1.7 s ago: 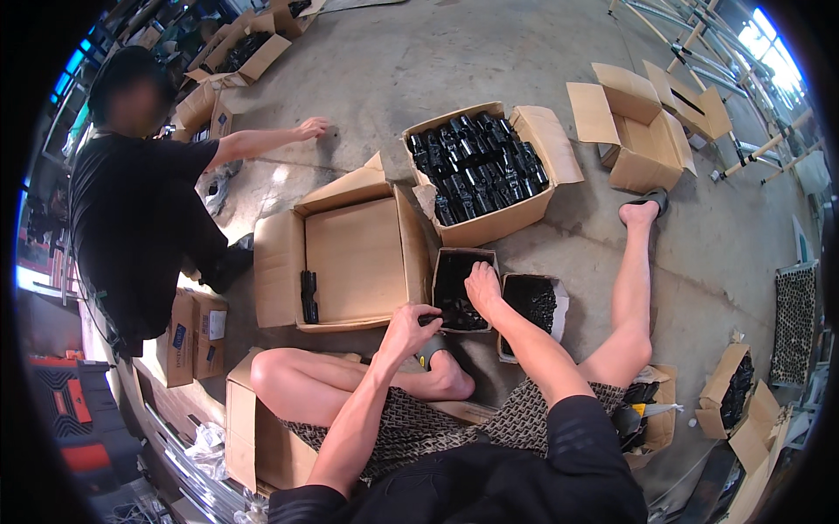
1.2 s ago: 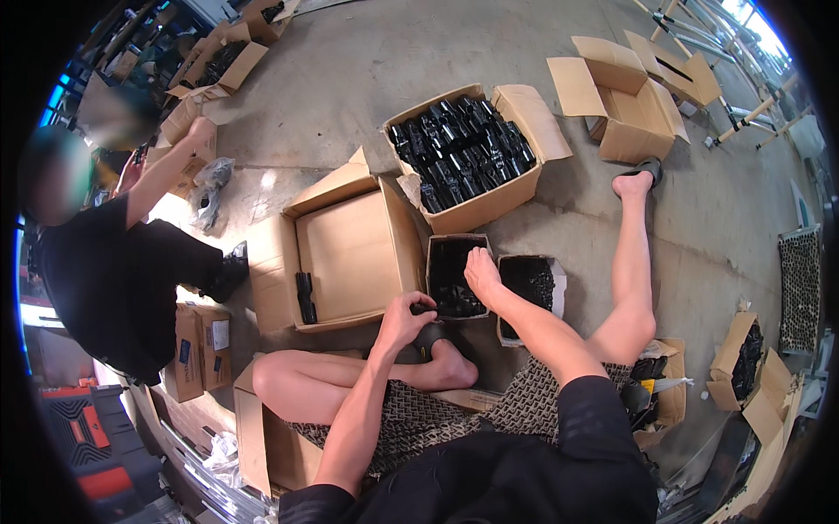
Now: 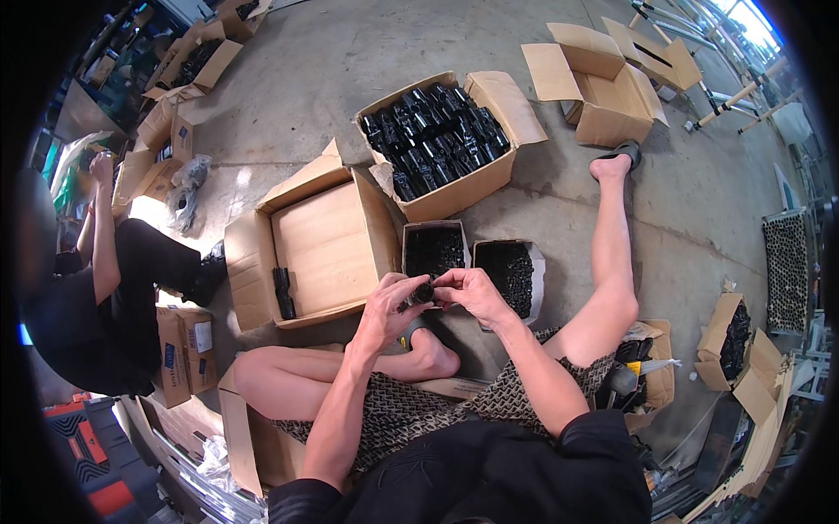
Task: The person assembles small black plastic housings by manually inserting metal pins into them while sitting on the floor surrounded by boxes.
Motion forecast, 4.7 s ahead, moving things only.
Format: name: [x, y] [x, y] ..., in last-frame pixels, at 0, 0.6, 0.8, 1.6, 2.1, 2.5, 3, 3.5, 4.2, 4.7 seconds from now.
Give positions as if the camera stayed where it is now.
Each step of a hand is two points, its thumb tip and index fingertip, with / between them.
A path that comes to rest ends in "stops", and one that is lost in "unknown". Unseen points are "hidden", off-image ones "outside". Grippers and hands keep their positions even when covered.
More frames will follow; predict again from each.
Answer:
black plastic housing: [422, 292] [420, 300] [418, 297] [430, 294] [427, 290] [423, 277] [426, 278] stops
left hand: [428, 308]/[427, 276] [425, 312]/[425, 282] [424, 310]/[424, 279] [436, 307]/[438, 277] [426, 295]/[425, 282] stops
right hand: [436, 290]/[432, 287] [435, 294]/[431, 291] [433, 292]/[430, 291] [444, 289]/[436, 294] [500, 285]/[504, 279] [500, 304]/[501, 303] [474, 285]/[477, 281] [448, 283]/[448, 274] [443, 276]/[443, 283] [445, 277]/[447, 284]

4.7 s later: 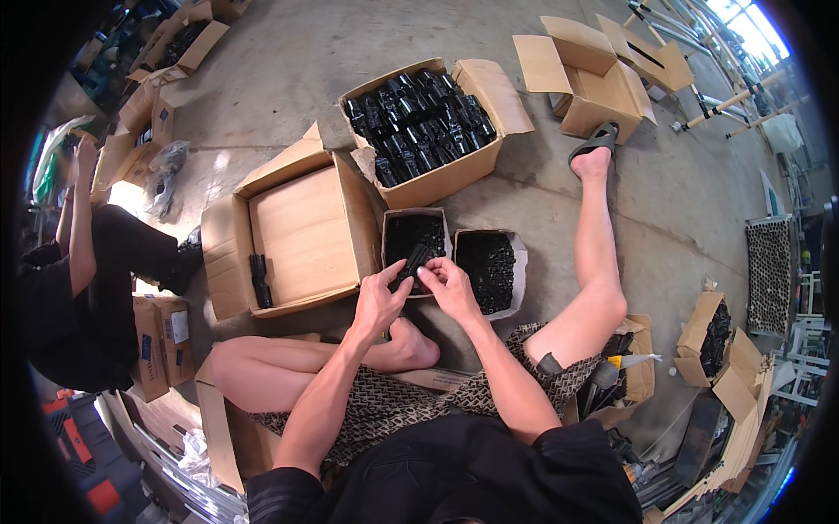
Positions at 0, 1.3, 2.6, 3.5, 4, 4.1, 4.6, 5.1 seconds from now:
black plastic housing: [410, 266] [379, 269] [382, 287] [375, 274] [420, 242] [435, 225] [463, 78] hidden
small cardboard box of black fasteners: [416, 250] [426, 268] [441, 269] [438, 282] stops
left hand: [410, 280]/[401, 261] [380, 279]/[376, 260] [382, 289]/[382, 272] [372, 271]/[376, 263] [399, 260]/[404, 245] [371, 246]/[374, 232] [265, 280]/[262, 275] [276, 280]/[264, 272]
right hand: [424, 265]/[425, 273] [433, 310]/[436, 313] [443, 312]/[441, 305] [422, 327]/[424, 321] [420, 256]/[417, 262] [434, 235]/[436, 243] [465, 96]/[475, 90] [462, 192]/[461, 186]

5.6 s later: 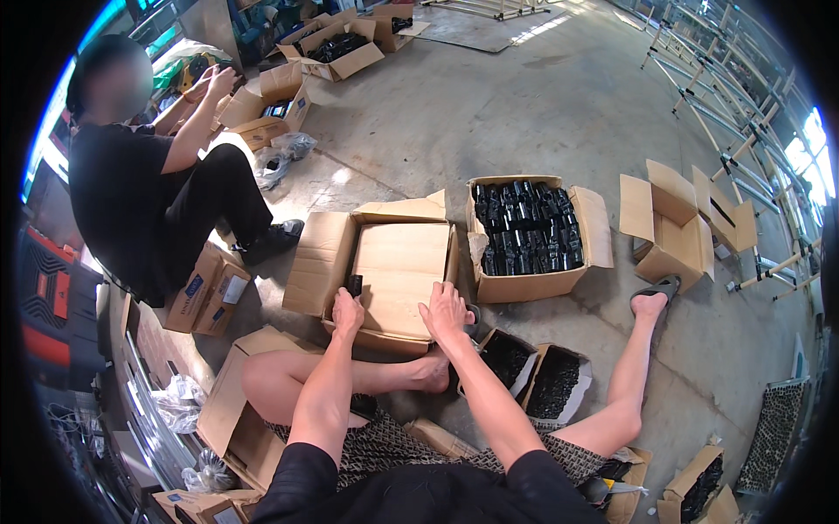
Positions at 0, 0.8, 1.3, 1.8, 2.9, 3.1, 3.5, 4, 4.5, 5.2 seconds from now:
black plastic housing: [353, 293] hidden hidden hidden [406, 306] [404, 305] [410, 306] [411, 296] [454, 347] [458, 346]
flat cardboard sheet: [400, 278] [454, 240] [208, 383] [160, 420] hidden hidden hidden hidden hidden hidden
left hand: [357, 297]/[347, 294] [375, 284]/[365, 286] [404, 287]/[392, 288] [412, 289]/[397, 289] [401, 313]/[394, 299] [397, 312]/[397, 302] [409, 315]/[402, 304] [426, 306]/[424, 298] [450, 334]/[462, 343] [461, 358]/[452, 335]
right hand: [423, 306]/[437, 286] [516, 266]/[514, 257] [246, 351]/[244, 332] [266, 394]/[267, 382] [504, 361]/[509, 354] [502, 355]/[503, 354] [504, 360]/[509, 358] [492, 342]/[486, 333] [460, 345]/[455, 336] [487, 348]/[481, 340]

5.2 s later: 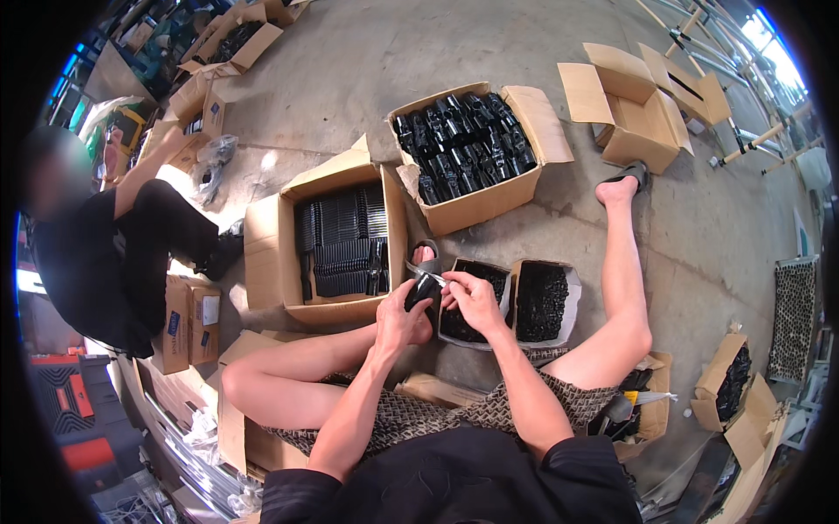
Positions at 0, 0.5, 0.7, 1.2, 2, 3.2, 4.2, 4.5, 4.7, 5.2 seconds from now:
black plastic housing: [419, 291] [422, 298] [418, 290] [433, 287] [436, 288] [423, 288] [436, 285] stops
left hand: [429, 301]/[413, 280] [427, 305]/[420, 283] [431, 302]/[415, 279] [422, 301]/[424, 277] [433, 302]/[433, 276] [423, 287]/[430, 279] [441, 294]/[441, 275] [443, 293]/[442, 272] [442, 295]/[440, 274] [438, 295]/[433, 276]
right hand: [451, 284]/[443, 277] [423, 295]/[426, 287] [435, 284]/[443, 270] [449, 282]/[442, 271] [447, 280]/[444, 276] [519, 292]/[522, 294] [455, 287]/[454, 283] [455, 288]/[454, 283] [453, 292]/[453, 284] [448, 289]/[448, 284]

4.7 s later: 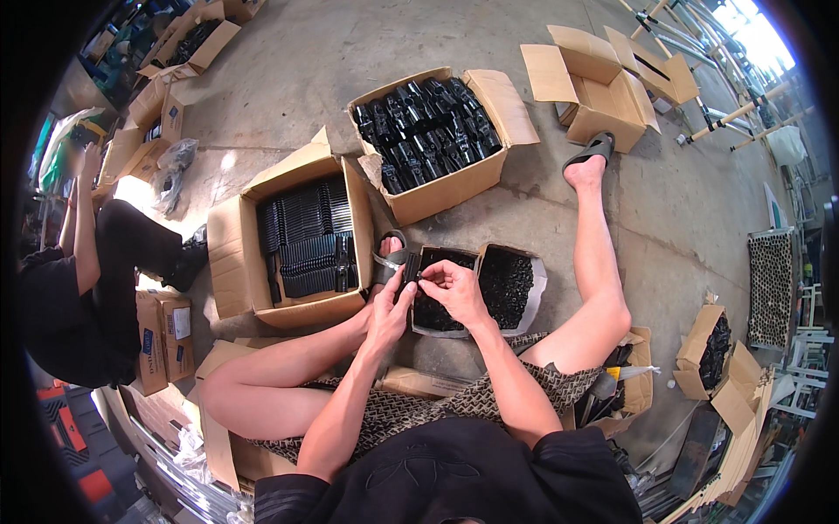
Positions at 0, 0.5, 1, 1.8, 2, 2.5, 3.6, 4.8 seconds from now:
black plastic housing: [409, 272] [403, 275] [402, 276] [408, 277] [410, 277] [406, 278] [399, 288] [395, 291]
left hand: [413, 286]/[409, 264] [409, 286]/[401, 267] [408, 286]/[402, 270] [412, 288]/[403, 270] [413, 287]/[406, 270] [412, 289]/[404, 270] [402, 302]/[391, 275] [409, 311]/[394, 269]
right hand: [423, 282]/[423, 274] [418, 279]/[418, 274] [418, 280]/[417, 274] [419, 278]/[424, 280] [418, 277]/[423, 279] [419, 280]/[423, 285] [432, 302]/[431, 296] [403, 301]/[398, 296]

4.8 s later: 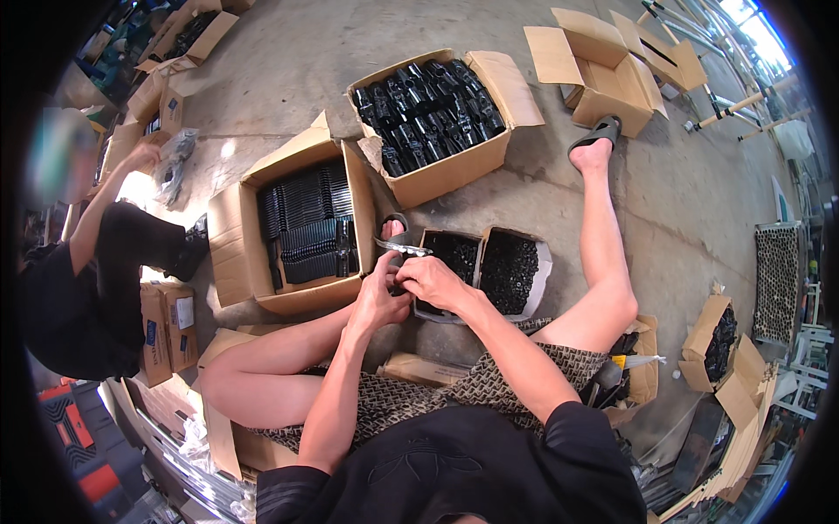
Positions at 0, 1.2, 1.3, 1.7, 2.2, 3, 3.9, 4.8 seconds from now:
black plastic housing: [397, 275] [410, 268] [411, 267] [413, 267] [418, 264] [410, 287] [412, 275] [416, 273]
left hand: [411, 295]/[396, 252] [416, 276]/[405, 257] [414, 273]/[405, 257] [405, 273]/[405, 260] [414, 277]/[411, 256] [414, 288]/[414, 278] [417, 280]/[410, 265] [419, 280]/[411, 267]
right hand: [405, 285]/[400, 280] [421, 267]/[416, 266] [421, 269]/[418, 268] [424, 269]/[421, 267] [427, 265]/[421, 265] [452, 258]/[451, 259] [497, 270]/[499, 267] [427, 271]/[428, 262]

